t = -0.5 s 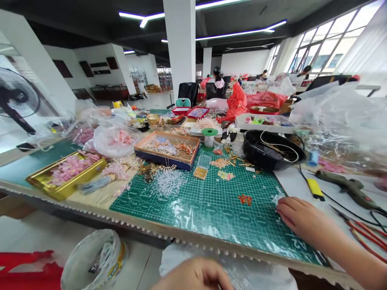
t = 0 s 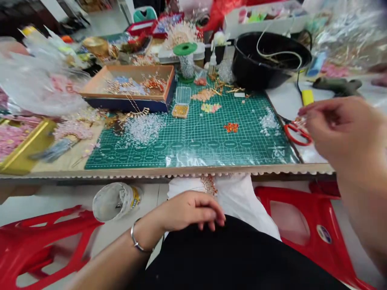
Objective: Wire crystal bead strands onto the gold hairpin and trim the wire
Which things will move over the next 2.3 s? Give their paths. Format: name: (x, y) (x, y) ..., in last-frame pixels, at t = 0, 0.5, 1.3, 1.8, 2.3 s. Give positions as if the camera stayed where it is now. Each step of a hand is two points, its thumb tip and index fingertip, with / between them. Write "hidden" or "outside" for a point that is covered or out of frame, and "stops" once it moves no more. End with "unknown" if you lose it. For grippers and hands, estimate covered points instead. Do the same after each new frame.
thin wire strand with crystal bead: hidden hidden (235, 220) (234, 192) (235, 188)
left hand: (218, 218)/(223, 223) (228, 204)/(227, 193) (237, 216)/(236, 223) (208, 188)/(207, 190) (210, 198)/(206, 198)
right hand: (308, 113)/(295, 113) (262, 200)/(261, 203) (230, 225)/(234, 219) (255, 202)/(261, 209) (246, 190)/(245, 197)

